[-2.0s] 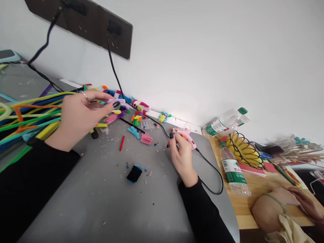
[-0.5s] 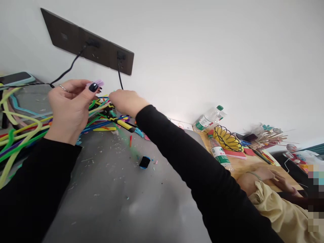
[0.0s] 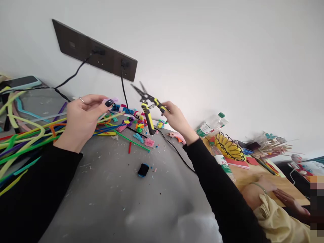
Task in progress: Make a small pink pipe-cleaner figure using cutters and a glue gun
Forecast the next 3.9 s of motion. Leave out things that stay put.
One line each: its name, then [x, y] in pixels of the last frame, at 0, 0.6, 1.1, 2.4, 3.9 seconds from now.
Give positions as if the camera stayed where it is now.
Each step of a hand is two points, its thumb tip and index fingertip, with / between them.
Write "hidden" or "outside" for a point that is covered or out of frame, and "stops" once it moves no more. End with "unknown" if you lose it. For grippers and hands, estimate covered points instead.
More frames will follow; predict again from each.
lilac folded pipe-cleaner piece: [111, 102] [149, 117] [149, 122] [147, 126] [140, 141]
black and yellow wire cutters: [148, 105] [173, 132] hidden [161, 146] [156, 149]
left hand: [115, 104]/[108, 101] [147, 120]/[146, 119] [146, 123]/[146, 122] [148, 125]/[144, 125] [164, 164]/[169, 136]
right hand: [162, 111]/[157, 108] [178, 130]/[164, 141] unknown

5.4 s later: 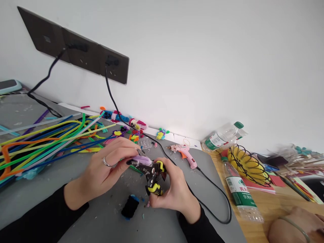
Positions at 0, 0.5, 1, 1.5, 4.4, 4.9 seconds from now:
lilac folded pipe-cleaner piece: [143, 161] [144, 161] [143, 161] [131, 174] [121, 182] [121, 178]
black and yellow wire cutters: [153, 175] [153, 176] [154, 178] [146, 186] [141, 184] [142, 183]
left hand: [129, 156]/[139, 158] [131, 157]/[140, 160] [147, 201]/[155, 152] [152, 213]/[166, 160] unknown
right hand: [153, 191]/[152, 167] [154, 192]/[150, 169] [149, 193]/[150, 168] [136, 208]/[142, 166] [148, 195]/[146, 166] [150, 197]/[145, 167]

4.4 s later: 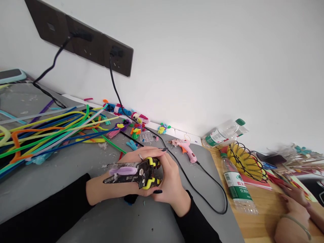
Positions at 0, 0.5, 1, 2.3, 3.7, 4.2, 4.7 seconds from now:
lilac folded pipe-cleaner piece: [124, 171] [124, 167] [134, 155] [139, 146] [71, 100] [83, 111] [98, 126]
black and yellow wire cutters: [143, 174] [144, 173] [150, 167] [155, 155] [136, 131] [87, 122] [80, 132]
right hand: [149, 184]/[148, 158] [151, 186]/[147, 159] [147, 175]/[153, 161] [168, 165]/[166, 155] [129, 142]/[142, 135] [62, 136]/[104, 121] unknown

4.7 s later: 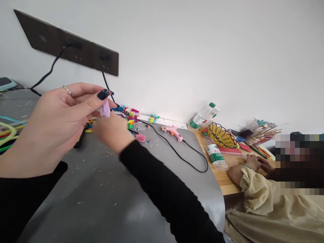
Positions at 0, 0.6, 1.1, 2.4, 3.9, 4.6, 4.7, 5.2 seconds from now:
pink glue gun: [173, 132] [172, 130] [169, 122] [160, 130] stops
left hand: [109, 96]/[108, 93] [134, 124]/[136, 126] [134, 136]/[139, 137] [138, 141]/[136, 139] [139, 139]/[140, 137] stops

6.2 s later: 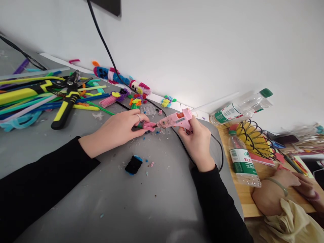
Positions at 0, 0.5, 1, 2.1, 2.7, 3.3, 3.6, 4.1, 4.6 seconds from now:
lilac folded pipe-cleaner piece: hidden hidden hidden hidden hidden hidden hidden [138, 130] [154, 122]
pink glue gun: [179, 119] [179, 120] [179, 120] [180, 120] [180, 120] [189, 116] [188, 119] [193, 121] [193, 121]
left hand: [146, 128]/[147, 124] [147, 129]/[147, 124] [147, 129]/[147, 124] [146, 129]/[146, 124] [146, 128]/[146, 124] [147, 125]/[148, 121] [149, 120]/[148, 114] [148, 104]/[160, 108] [153, 123]/[156, 122]
right hand: [186, 128]/[181, 121] [186, 127]/[184, 126] [186, 127]/[184, 126] [186, 127]/[183, 121] [187, 128]/[183, 123] [188, 122]/[193, 121] [189, 120]/[195, 118] [146, 133]/[135, 131] [161, 126]/[157, 123]

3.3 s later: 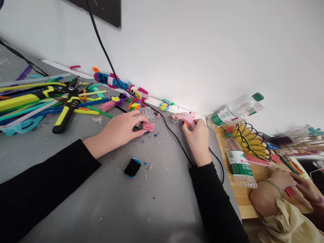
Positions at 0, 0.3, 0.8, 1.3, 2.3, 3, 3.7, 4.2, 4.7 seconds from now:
lilac folded pipe-cleaner piece: hidden hidden [137, 133] [152, 126] [152, 129] [157, 126] [153, 116] [150, 116] [152, 118]
left hand: [145, 128]/[146, 124] [148, 123]/[147, 117] [146, 108]/[158, 112] [151, 126]/[154, 125] [150, 127]/[150, 129] [155, 130]/[154, 127] [150, 120]/[148, 117] [145, 118]/[145, 117] [147, 122]/[149, 120]
right hand: [185, 125]/[190, 124] [186, 123]/[192, 121] [144, 136]/[134, 134] [159, 129]/[155, 127] [156, 131]/[155, 126] [164, 124]/[164, 124] [185, 127]/[189, 129] [186, 122]/[196, 118] [183, 122]/[193, 117]

